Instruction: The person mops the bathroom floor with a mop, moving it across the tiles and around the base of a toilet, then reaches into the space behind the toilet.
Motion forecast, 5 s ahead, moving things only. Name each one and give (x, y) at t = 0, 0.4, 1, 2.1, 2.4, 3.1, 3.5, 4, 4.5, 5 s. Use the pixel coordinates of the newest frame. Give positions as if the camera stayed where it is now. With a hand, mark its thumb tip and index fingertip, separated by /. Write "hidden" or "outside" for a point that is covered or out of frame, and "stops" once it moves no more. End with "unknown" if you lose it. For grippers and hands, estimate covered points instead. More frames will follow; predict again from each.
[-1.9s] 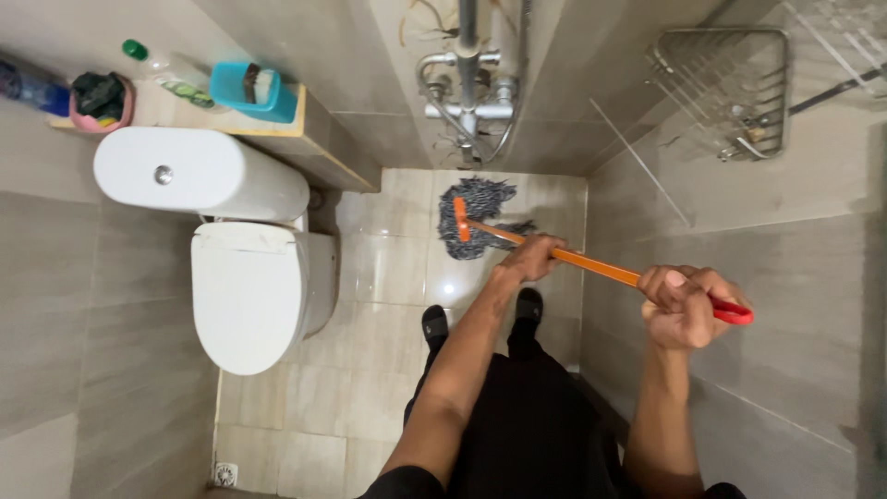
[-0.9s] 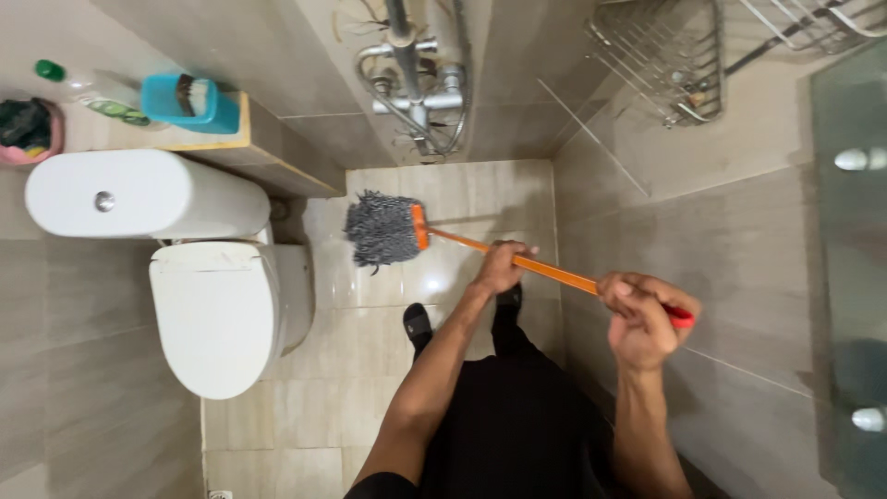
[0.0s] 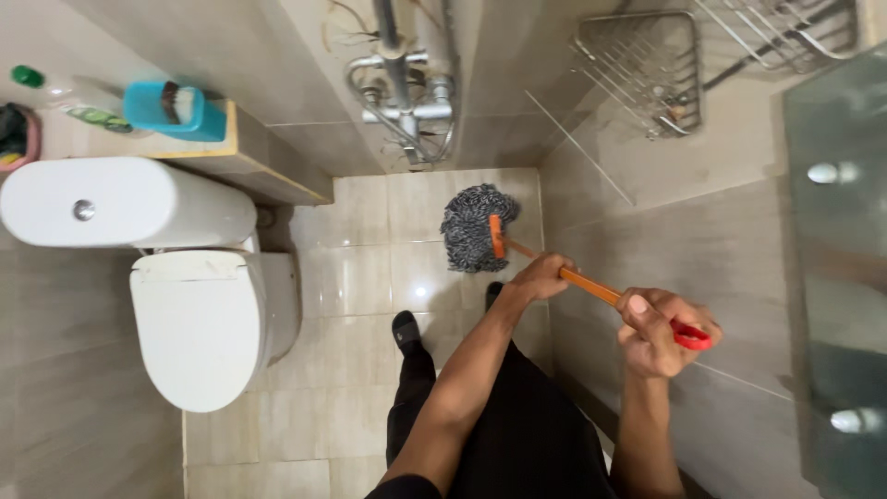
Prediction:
string mop with orange handle: (575, 279) (440, 287) (426, 314) (607, 314) (516, 308) (496, 331) (606, 340) (594, 332) (448, 341) (451, 358)
left hand: (570, 277)/(578, 272) (442, 286)/(446, 277) (437, 294)/(433, 301) (592, 311)/(601, 304) (511, 302)/(511, 298) (491, 318)/(493, 312) (601, 330)/(601, 326) (585, 325)/(588, 318) (452, 331)/(448, 326) (451, 343)/(457, 335)
right hand: (645, 299)/(662, 338) (508, 308)/(524, 329) (496, 359)/(494, 372) (744, 371)/(754, 401) (632, 337)/(640, 352) (591, 382)/(588, 391) (669, 405)/(664, 420) (688, 398)/(691, 428) (536, 385)/(546, 404) (534, 412)/(529, 419)

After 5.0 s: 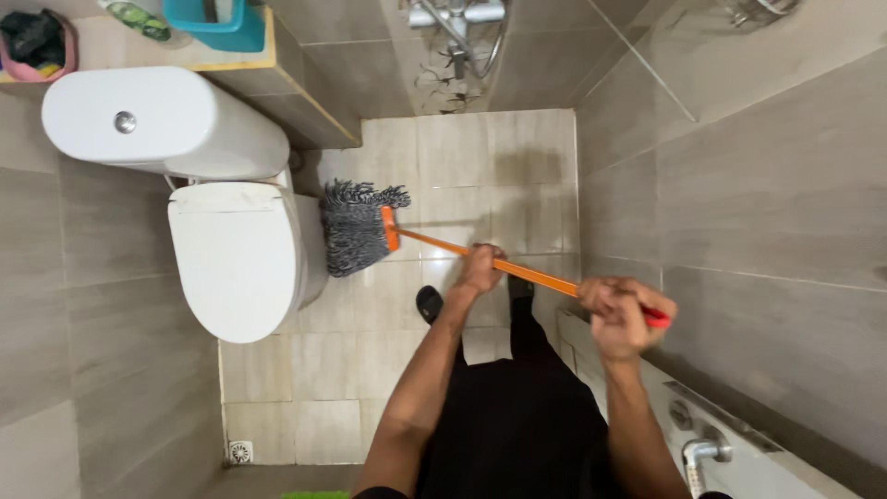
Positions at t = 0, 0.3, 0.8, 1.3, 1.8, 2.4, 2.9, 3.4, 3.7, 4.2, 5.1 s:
string mop with orange handle: (509, 268) (622, 270) (668, 275) (532, 261) (463, 276) (664, 294) (652, 298) (501, 290) (456, 304) (595, 323) (647, 324)
left hand: (498, 267)/(504, 259) (612, 267)/(611, 261) (649, 281)/(651, 275) (522, 265)/(523, 260) (462, 270)/(466, 268) (650, 289)/(642, 287) (631, 295)/(641, 287) (501, 284)/(503, 279) (456, 287)/(455, 286) (586, 300)/(581, 303) (625, 310)/(632, 304)
right hand: (617, 294)/(612, 301) (754, 325)/(774, 347) (762, 327)/(765, 356) (639, 307)/(660, 326) (543, 316)/(546, 323) (823, 369)/(829, 402) (816, 375)/(793, 394) (634, 324)/(616, 354) (552, 328)/(547, 359) (749, 392)/(733, 427) (838, 403)/(812, 434)

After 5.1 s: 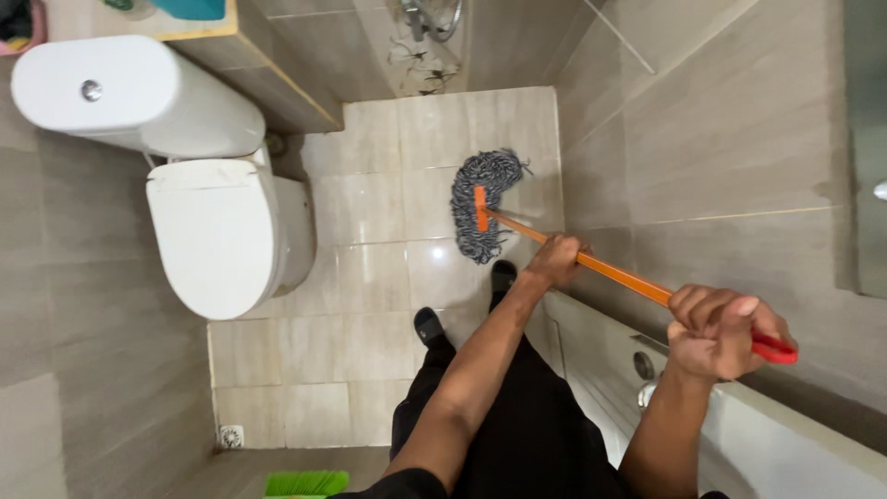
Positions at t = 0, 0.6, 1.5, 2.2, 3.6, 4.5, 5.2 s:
string mop with orange handle: (590, 262) (424, 284) (647, 285) (517, 274) (640, 343) (509, 338) (467, 348)
left hand: (581, 261)/(589, 255) (427, 271)/(423, 273) (639, 284)/(641, 276) (512, 274)/(514, 265) (632, 326)/(628, 316) (508, 328)/(506, 322) (479, 326)/(470, 325)
right hand: (746, 299)/(725, 335) (491, 298)/(491, 328) (734, 328)/(732, 359) (632, 307)/(642, 326) (728, 434)/(724, 466) (618, 420)/(633, 446) (534, 426)/(543, 447)

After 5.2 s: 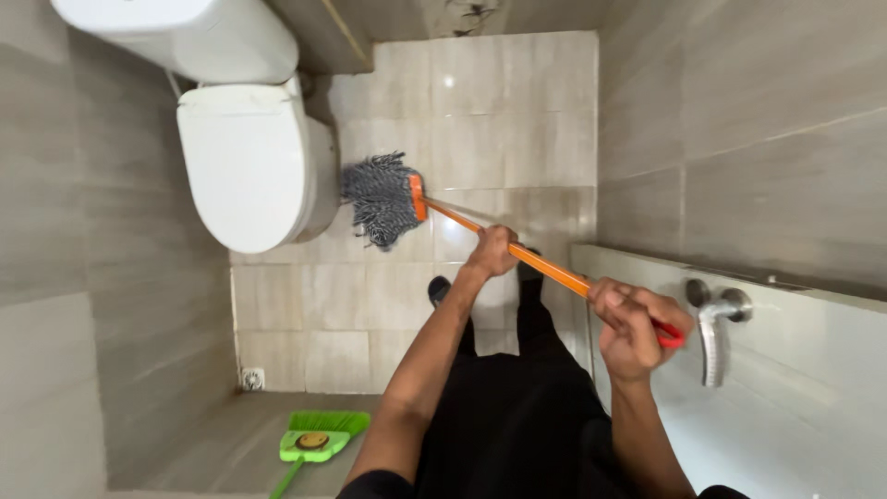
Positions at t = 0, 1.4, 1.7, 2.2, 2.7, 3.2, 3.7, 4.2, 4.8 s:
string mop with orange handle: (524, 255) (548, 264) (452, 270) (573, 269) (710, 288) (633, 302) (491, 297) (524, 308) (685, 302)
left hand: (525, 251)/(515, 250) (538, 263)/(540, 258) (453, 266)/(455, 259) (563, 251)/(564, 253) (713, 264)/(686, 276) (644, 284)/(619, 295) (484, 291)/(484, 285) (513, 294)/(516, 289) (684, 271)/(667, 280)
right hand: (620, 299)/(630, 320) (671, 312)/(684, 340) (537, 297)/(541, 323) (696, 311)/(710, 350) (795, 336)/(794, 369) (741, 380)/(747, 397) (597, 321)/(603, 347) (618, 357)/(626, 370) (735, 372)/(747, 405)

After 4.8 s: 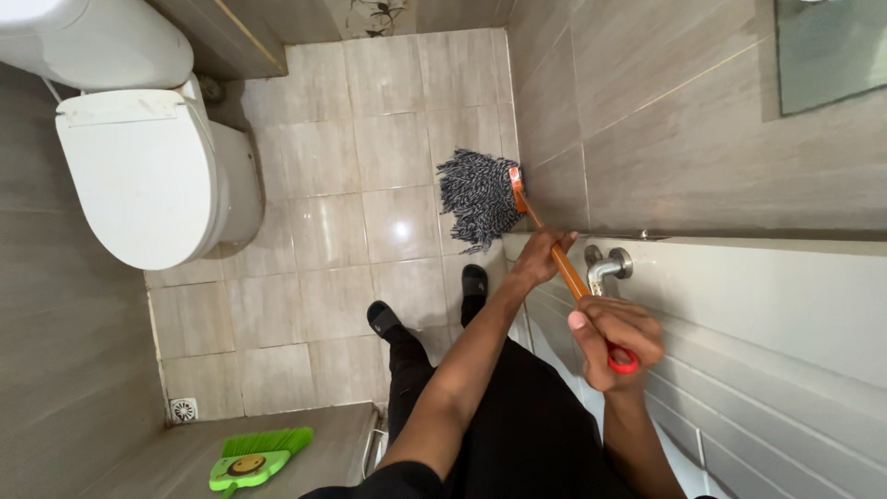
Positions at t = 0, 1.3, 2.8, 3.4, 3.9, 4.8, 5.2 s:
string mop with orange handle: (563, 262) (336, 324) (510, 308) (401, 354) (512, 321) (522, 324) (442, 358)
left hand: (575, 238)/(563, 249) (348, 308)/(347, 300) (513, 287)/(508, 288) (399, 326)/(397, 332) (520, 275)/(511, 286) (535, 285)/(523, 302) (446, 338)/(441, 339)
right hand: (580, 312)/(593, 342) (385, 341)/(391, 366) (623, 352)/(626, 364) (469, 386)/(482, 402) (562, 415)/(587, 437) (588, 393)/(607, 410) (533, 385)/(544, 398)

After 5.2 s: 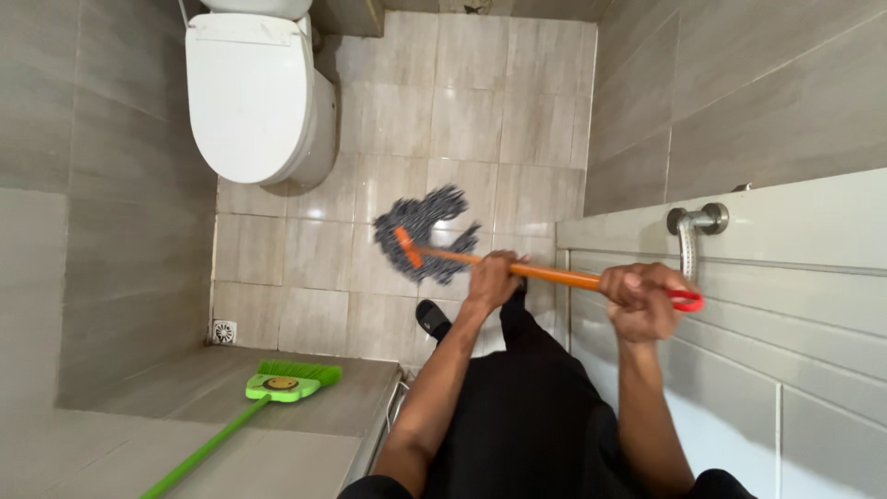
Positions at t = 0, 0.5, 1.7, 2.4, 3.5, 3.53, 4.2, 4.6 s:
string mop with orange handle: (527, 270) (527, 266) (604, 256) (447, 300) (633, 246) (633, 245) (570, 242) (539, 244)
left hand: (522, 267)/(515, 268) (517, 265)/(517, 266) (587, 256)/(586, 256) (444, 285)/(441, 291) (625, 243)/(607, 243) (625, 243)/(606, 242) (561, 243)/(557, 239) (541, 244)/(537, 234)
right hand: (636, 282)/(645, 298) (635, 292)/(638, 306) (721, 288)/(725, 312) (517, 293)/(527, 316) (666, 287)/(676, 302) (669, 285)/(677, 301) (656, 267)/(681, 292) (560, 246)/(584, 263)

